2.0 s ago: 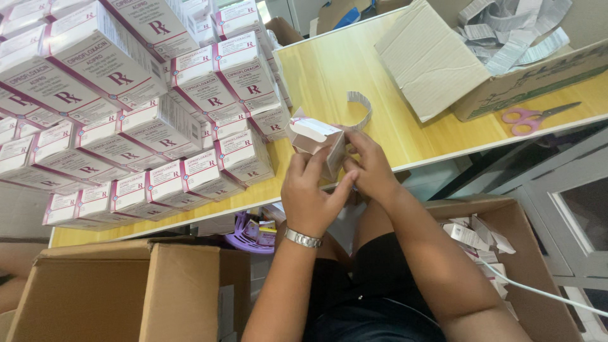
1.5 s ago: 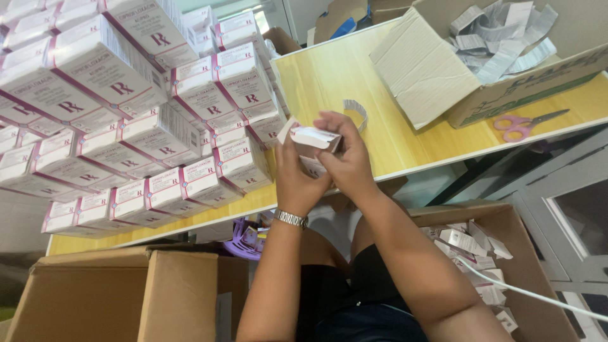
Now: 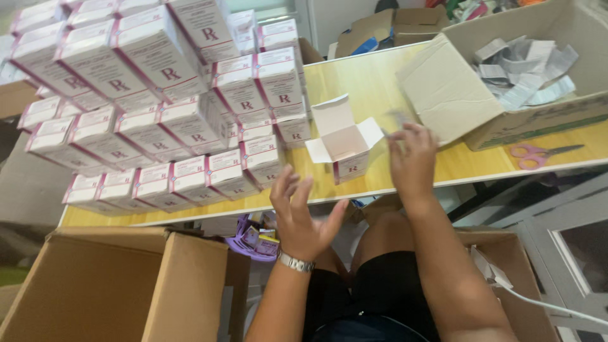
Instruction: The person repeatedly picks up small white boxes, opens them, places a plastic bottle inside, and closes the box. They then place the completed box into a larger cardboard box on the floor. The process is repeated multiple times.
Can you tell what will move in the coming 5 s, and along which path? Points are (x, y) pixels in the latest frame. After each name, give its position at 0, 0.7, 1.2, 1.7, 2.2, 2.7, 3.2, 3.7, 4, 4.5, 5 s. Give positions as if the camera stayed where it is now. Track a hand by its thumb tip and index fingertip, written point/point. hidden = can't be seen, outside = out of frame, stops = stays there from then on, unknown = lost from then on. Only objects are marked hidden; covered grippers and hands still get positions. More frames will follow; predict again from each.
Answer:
curled folded paper leaflet: (397, 123) (235, 225) (89, 326) (92, 325) (105, 282) (310, 200) (363, 225) (353, 221) (362, 222) (358, 205) (364, 192)
clear plastic bottle: hidden hidden hidden hidden outside (268, 272) (348, 224) (337, 208) (344, 209) (372, 192) (368, 185)
left hand: (343, 202)/(308, 177) (228, 111)/(202, 75) outside/(120, 340) outside outside (270, 238)/(264, 235) (351, 203)/(339, 192) (342, 191)/(316, 186) (345, 197)/(321, 188) (352, 220)/(339, 173) (381, 252)/(367, 183)
right hand: (389, 137)/(395, 134) (241, 227)/(231, 221) outside/(128, 341) (134, 338)/(130, 337) (155, 310)/(149, 307) (335, 219)/(333, 212) (365, 235)/(356, 224) (339, 240)/(346, 184) (334, 233)/(349, 181) (371, 212)/(377, 171) (386, 190)/(377, 165)

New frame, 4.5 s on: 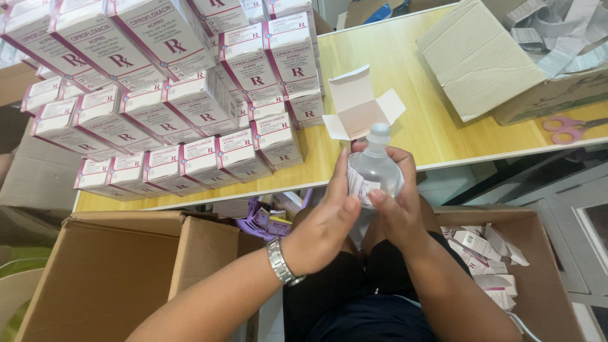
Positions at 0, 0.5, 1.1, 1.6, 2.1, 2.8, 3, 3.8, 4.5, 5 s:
white and pink medicine box: (363, 123) (363, 123) (363, 123) (352, 139) (357, 136) (357, 133) (356, 135) (366, 134) (362, 132) (358, 129)
curled folded paper leaflet: (359, 185) (366, 171) (403, 96) hidden hidden hidden hidden hidden hidden hidden
clear plastic bottle: (374, 171) (370, 163) (420, 86) (353, 115) (357, 111) (361, 121) (355, 125) (369, 128) hidden hidden
left hand: (351, 201)/(340, 151) (381, 233)/(369, 162) (358, 176)/(316, 121) (373, 153)/(360, 131) (378, 153)/(344, 110) (375, 155)/(350, 122) (375, 155)/(348, 120) (367, 158)/(352, 120) (367, 155)/(331, 113) (362, 152)/(353, 122)
right hand: (373, 192)/(381, 149) (390, 169)/(382, 143) (397, 113)/(439, 59) (357, 136)/(353, 92) (359, 137)/(360, 94) (350, 143)/(363, 101) (354, 125)/(362, 107) (397, 103)/(395, 85) (369, 132)/(365, 112) (374, 126)/(364, 121)

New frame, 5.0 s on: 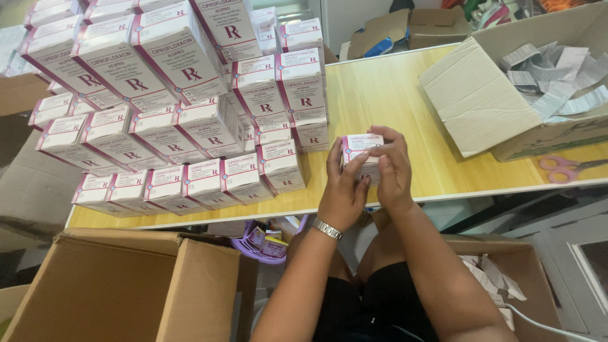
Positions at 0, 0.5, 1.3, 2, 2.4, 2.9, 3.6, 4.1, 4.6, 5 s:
white and pink medicine box: (362, 156) (332, 154) (313, 150) stops
white and pink medicine box: hidden hidden hidden hidden (504, 274) (510, 272) (524, 247) (519, 260) (447, 229) (464, 234)
left hand: (365, 178)/(359, 151) (346, 179)/(340, 174) (342, 182)/(333, 169) (479, 261)/(492, 247) (466, 271)/(465, 266) (470, 265)/(471, 264) (472, 270)/(471, 262) (531, 296)/(485, 213) (458, 235)/(429, 200) (468, 259)/(458, 229)
right hand: (379, 156)/(369, 150) (337, 171)/(336, 149) (335, 172)/(340, 137) (524, 233)/(534, 233) (509, 281)/(511, 275) (520, 269)/(508, 259) (544, 265)/(542, 262) (555, 231)/(571, 231) (490, 221)/(465, 208) (501, 227)/(465, 202)

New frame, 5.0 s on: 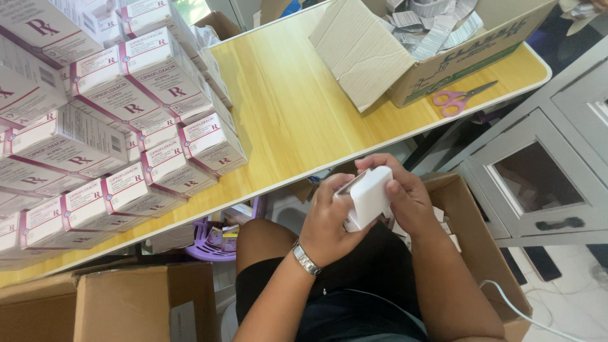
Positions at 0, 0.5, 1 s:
left hand: (373, 220)/(354, 194) (363, 215)/(353, 206) (360, 220)/(359, 194)
right hand: (390, 183)/(362, 165) (384, 203)/(379, 199) (362, 179)/(356, 171)

